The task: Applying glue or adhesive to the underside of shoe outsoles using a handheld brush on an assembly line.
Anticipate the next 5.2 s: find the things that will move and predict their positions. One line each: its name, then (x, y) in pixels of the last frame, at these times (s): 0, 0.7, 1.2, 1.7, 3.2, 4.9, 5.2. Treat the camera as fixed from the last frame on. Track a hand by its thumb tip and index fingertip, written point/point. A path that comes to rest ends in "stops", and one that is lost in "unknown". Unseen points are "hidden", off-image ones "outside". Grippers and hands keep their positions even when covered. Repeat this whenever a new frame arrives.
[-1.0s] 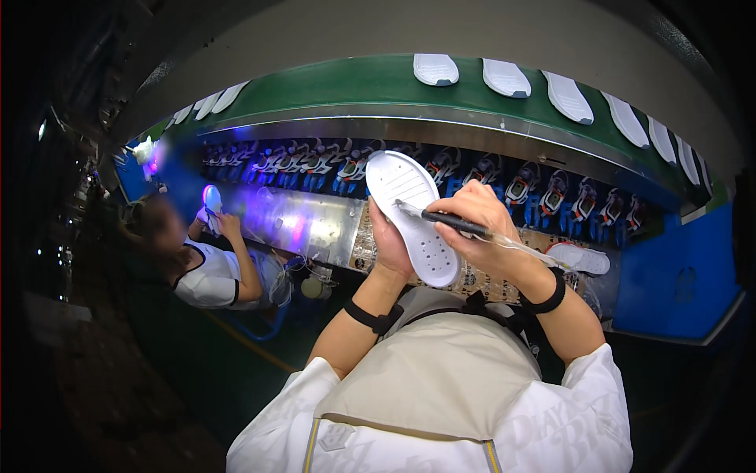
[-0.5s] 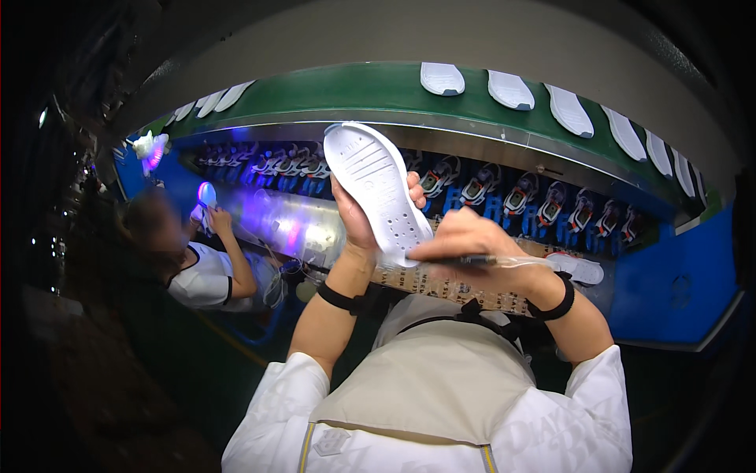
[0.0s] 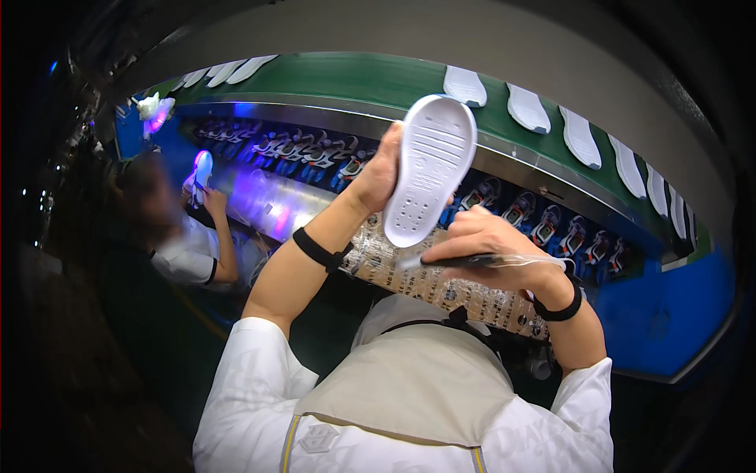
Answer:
white shoe outsole: (430, 170) (447, 199) (420, 210) (389, 262) (413, 226) (401, 173) (421, 192)
black glue brush with tube: (455, 261) (462, 257) (460, 261) (463, 249) (433, 218) (429, 271) (441, 254)
left hand: (387, 116)/(448, 135) (471, 155)/(458, 188) (422, 167)/(440, 189) (356, 244)/(391, 256) (389, 233)/(425, 224) (365, 167)/(412, 169) (397, 171)/(423, 182)
right hand: (448, 270)/(431, 249) (464, 263)/(449, 249) (457, 267)/(440, 254) (456, 252)/(452, 246) (424, 220)/(419, 204) (432, 271)/(411, 257) (438, 273)/(418, 258)

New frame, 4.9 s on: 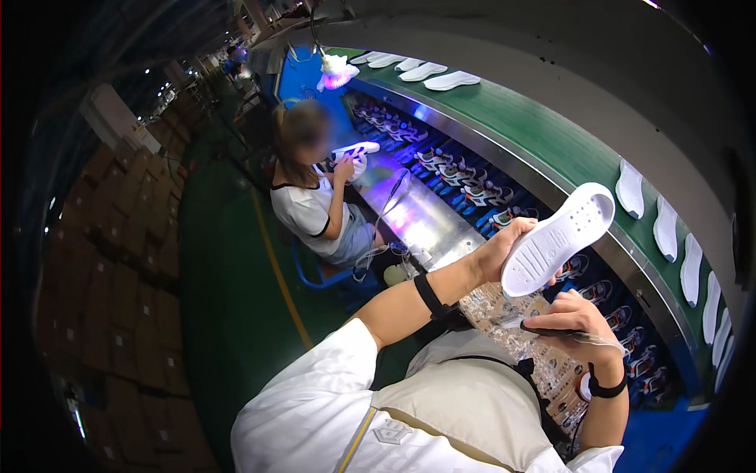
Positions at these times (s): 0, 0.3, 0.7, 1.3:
white shoe outsole: (559, 239) (562, 262) (555, 268) (560, 229)
black glue brush with tube: (543, 330) (560, 319) (562, 324) (595, 333)
left hand: (535, 219)/(567, 239) (553, 235)/(566, 255) (552, 241)/(559, 262) (541, 204)/(571, 229)
right hand: (544, 332)/(537, 311) (548, 335)/(543, 314) (554, 334)/(546, 316) (584, 341)/(592, 322)

